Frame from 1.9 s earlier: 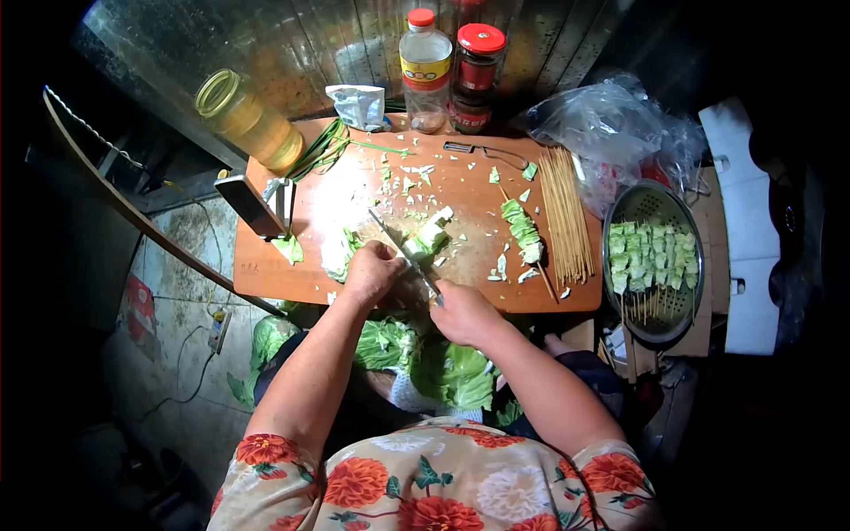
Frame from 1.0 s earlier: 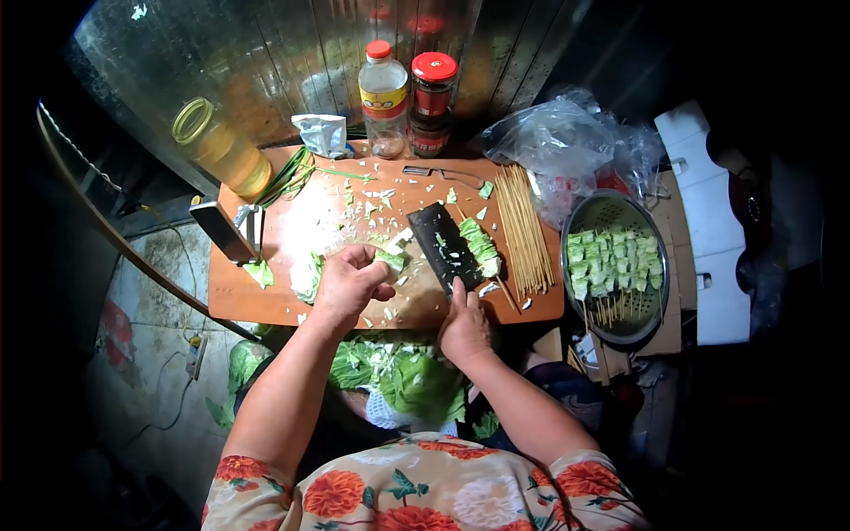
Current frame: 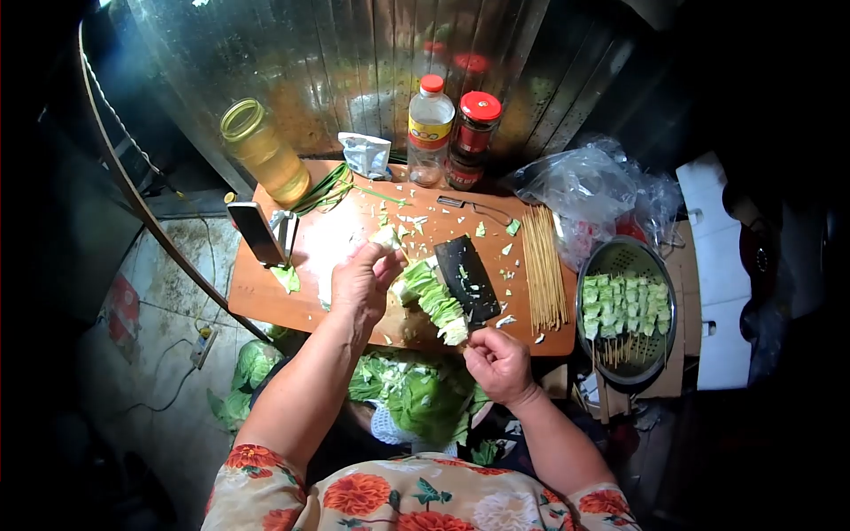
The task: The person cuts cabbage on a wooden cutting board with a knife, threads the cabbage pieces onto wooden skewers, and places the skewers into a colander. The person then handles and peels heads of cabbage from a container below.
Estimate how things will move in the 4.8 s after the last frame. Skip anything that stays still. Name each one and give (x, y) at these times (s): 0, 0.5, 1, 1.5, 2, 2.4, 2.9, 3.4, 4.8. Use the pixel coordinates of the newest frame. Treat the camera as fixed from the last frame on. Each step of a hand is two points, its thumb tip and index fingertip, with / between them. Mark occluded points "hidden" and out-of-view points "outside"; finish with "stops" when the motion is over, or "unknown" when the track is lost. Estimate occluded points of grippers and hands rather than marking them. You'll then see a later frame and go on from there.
wooden skewer with cabbage: (434, 300) (427, 301) (436, 301) (435, 292) (421, 290) (425, 289) (431, 292) (431, 290) (463, 279)
small cabbage chunk: (385, 239) (377, 229) (402, 238) (417, 250) hidden hidden hidden hidden hidden
left hand: (381, 246)/(381, 243) (383, 238)/(375, 224) (397, 245)/(394, 223) (414, 247)/(411, 232) (402, 243)/(396, 232) (406, 248)/(402, 237) (402, 246)/(404, 238) (396, 242)/(399, 238) (379, 238)/(385, 242)
right hand: (468, 350)/(472, 346) (462, 351)/(466, 349) (461, 357)/(468, 356) (453, 352)/(458, 353) (435, 348)/(442, 356) (433, 342)/(442, 351) (451, 344)/(459, 350) (458, 345)/(464, 348) (482, 338)/(485, 339)

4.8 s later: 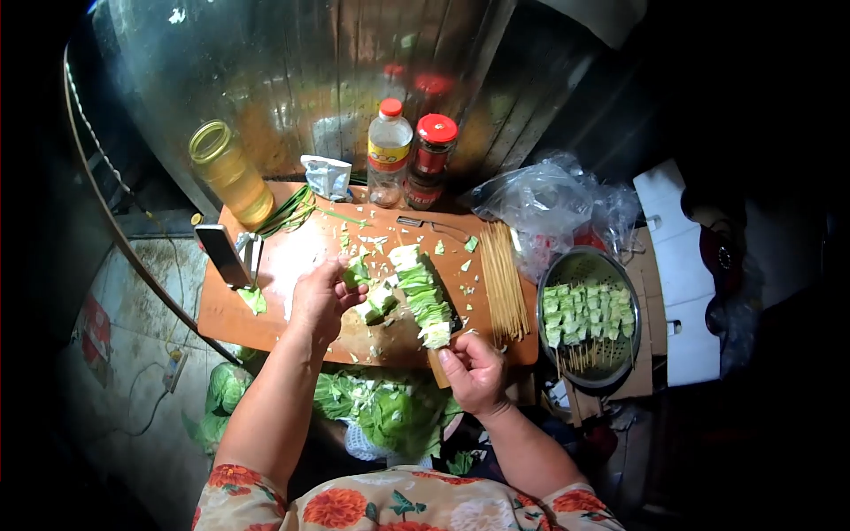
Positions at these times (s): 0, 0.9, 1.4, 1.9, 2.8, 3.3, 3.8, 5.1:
wooden skewer with cabbage: (422, 296) (412, 294) (392, 305) (381, 307) (398, 298) (407, 286) (602, 286) (627, 315)
small cabbage chunk: (356, 272) (354, 313) (370, 272) hidden hidden hidden hidden hidden
left hand: (341, 259)/(347, 262) (353, 325)/(347, 318) (358, 253)/(384, 263) (360, 262)/(367, 260) (389, 270)/(394, 273) (380, 266)/(398, 269) (414, 306)/(417, 298) (418, 312)/(422, 305)
right hand: (443, 351)/(447, 351) (438, 347)/(444, 353) (419, 358)/(426, 356) (400, 359)/(408, 360) (411, 351)/(419, 353) (429, 341)/(432, 343) (601, 316)/(599, 315) (616, 357)/(618, 353)

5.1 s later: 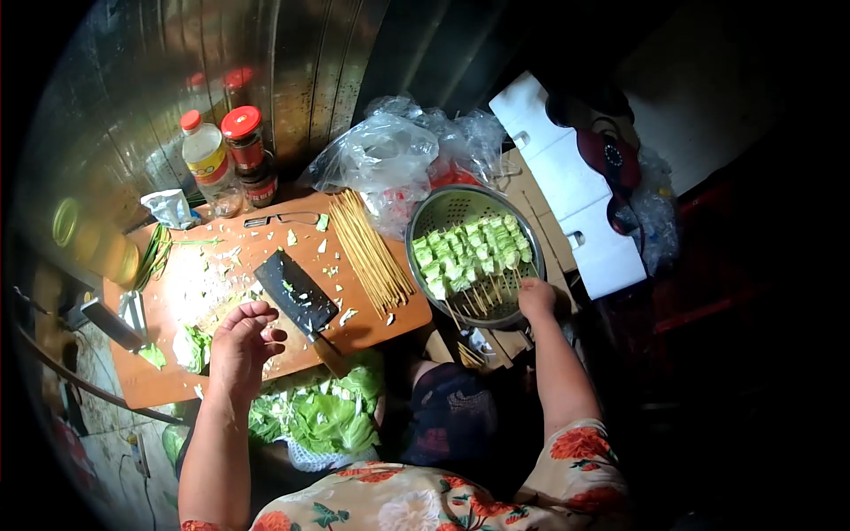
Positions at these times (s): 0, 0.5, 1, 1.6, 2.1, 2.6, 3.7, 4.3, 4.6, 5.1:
wooden skewer: hidden hidden hidden hidden (353, 257) (347, 263) (242, 326) (234, 318) (239, 292) (271, 268)
small cabbage chunk: hidden hidden hidden hidden hidden (244, 324) (190, 280) (200, 280) (252, 311) (285, 287)
left hand: (261, 318)/(264, 310) (259, 318)/(262, 311) (273, 321)/(279, 311) (214, 308)/(214, 298) (232, 324)/(231, 320) (253, 333)/(241, 331) (186, 290)/(182, 281) (206, 296)/(193, 273) (251, 331)/(248, 300) (242, 286)/(237, 288)
right hand: (521, 287)/(522, 283) (526, 293)/(532, 279) (529, 287)/(536, 272) (384, 293)/(387, 292) (371, 292)/(382, 290) (371, 295)/(383, 291) (283, 360)/(277, 354) (266, 353)/(263, 350) (276, 335)/(278, 338) (299, 312)/(298, 315)

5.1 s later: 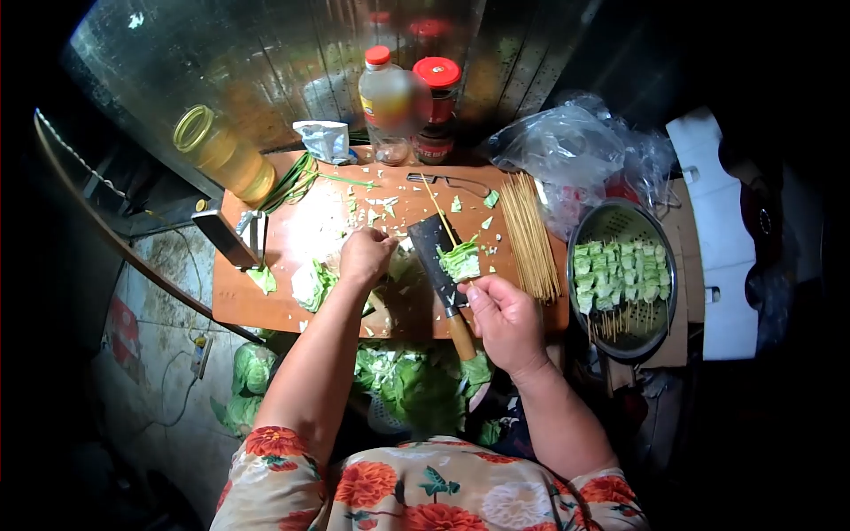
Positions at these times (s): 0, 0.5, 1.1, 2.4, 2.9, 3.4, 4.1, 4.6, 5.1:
wooden skewer: (450, 236) (466, 246) (466, 248) (440, 262) (435, 262) (432, 262) (410, 269) (408, 272) (428, 272)
small cabbage chunk: (461, 262) (477, 270) (479, 271) (454, 280) (448, 281) (445, 280) (427, 292) (425, 295) (438, 287)
small cabbage chunk: hidden hidden hidden (400, 272) (400, 272) (400, 271) (371, 214) (362, 209) (420, 250)
left hand: (392, 239)/(384, 239) (399, 231)/(392, 232) (407, 244)/(390, 239) (399, 253)/(395, 255) (393, 271)/(388, 272) (403, 279)/(386, 268) (363, 215)/(368, 211) (365, 215)/(357, 198) (407, 248)/(411, 234)
right hand: (470, 292)/(465, 293) (487, 300)/(483, 300) (490, 302)/(488, 301) (469, 316)/(471, 314) (464, 316)/(465, 313) (460, 315)/(461, 311) (445, 323)/(447, 325) (441, 326)/(445, 327) (450, 317)/(443, 321)

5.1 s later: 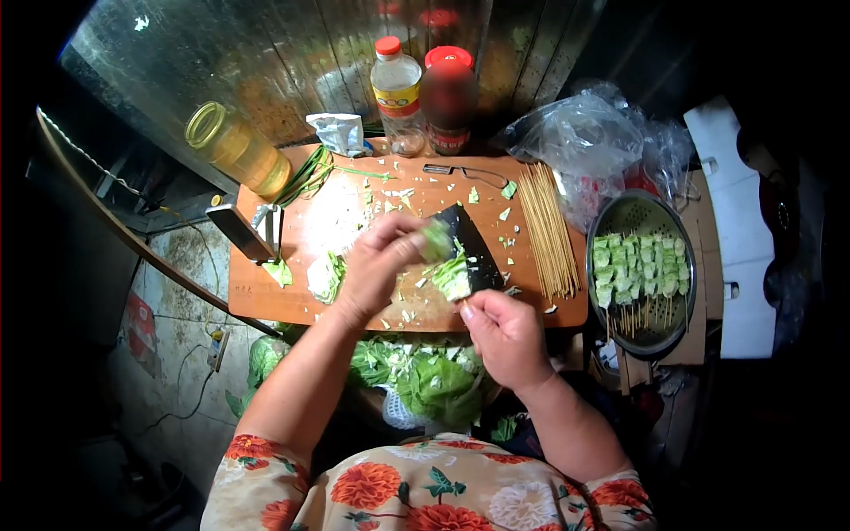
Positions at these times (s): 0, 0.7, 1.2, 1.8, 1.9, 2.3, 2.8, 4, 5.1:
wooden skewer: (444, 263) (434, 258) (415, 271) (406, 271) (407, 272) (412, 272) (423, 266) (522, 249) (522, 249)
small cabbage chunk: (453, 279) (449, 282) (432, 290) (426, 293) (428, 293) (431, 293) (437, 286) hidden hidden
small cabbage chunk: (434, 240) (436, 259) (417, 269) (409, 272) (410, 273) (415, 273) (428, 268) hidden hidden
small cabbage chunk: (378, 299) (378, 299) (379, 293) (361, 215) (359, 214) (370, 221) (413, 255) hidden hidden
left hand: (422, 239)/(425, 225) (380, 244)/(381, 237) (379, 294)/(369, 286) (360, 219)/(360, 210) (359, 218)/(358, 209) (377, 224)/(371, 214) (403, 260)/(412, 242) (539, 441)/(586, 422) (325, 274)/(317, 261)
right hand: (465, 309)/(459, 313) (462, 308)/(455, 313) (446, 317)/(444, 321) (442, 322)/(443, 328) (442, 322)/(444, 330) (447, 320)/(445, 321) (451, 313)/(453, 318) (493, 280)/(496, 277) (467, 321)/(478, 288)

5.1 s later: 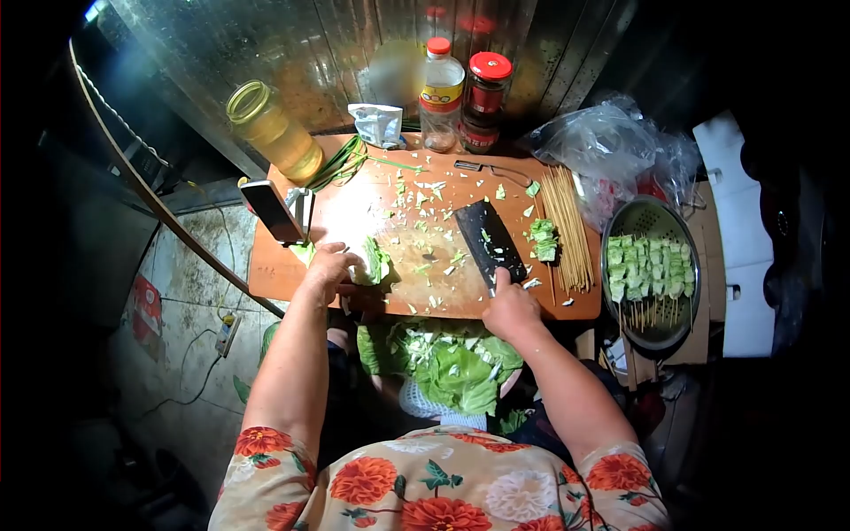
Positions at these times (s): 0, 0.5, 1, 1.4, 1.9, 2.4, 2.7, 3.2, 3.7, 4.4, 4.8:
cleaver with wooden handle: (493, 248) (435, 255) (402, 284) (401, 285) (404, 285) (404, 285) (433, 258) (469, 246) stops
cabbage wedge: (368, 262) (376, 261) (369, 264) (371, 266) (376, 268) (376, 268) (379, 269) (429, 285) (439, 274) stops
left hand: (357, 257)/(346, 246) (359, 252)/(358, 245) (355, 257)/(350, 251) (358, 262)/(357, 264) (366, 263)/(355, 257) (368, 263)/(356, 255) (373, 267)/(369, 261) (433, 289)/(416, 278) (441, 291)/(430, 275) (436, 293)/(429, 275) (427, 294)/(424, 274)
right hand: (493, 307)/(504, 277) (452, 319)/(461, 287) (425, 340)/(427, 310) (429, 346)/(430, 315) (429, 346)/(430, 316) (432, 346)/(432, 317) (456, 323)/(458, 293) (461, 308)/(465, 281) (449, 291)/(453, 271) (448, 290)/(456, 274) (456, 281)/(462, 268)

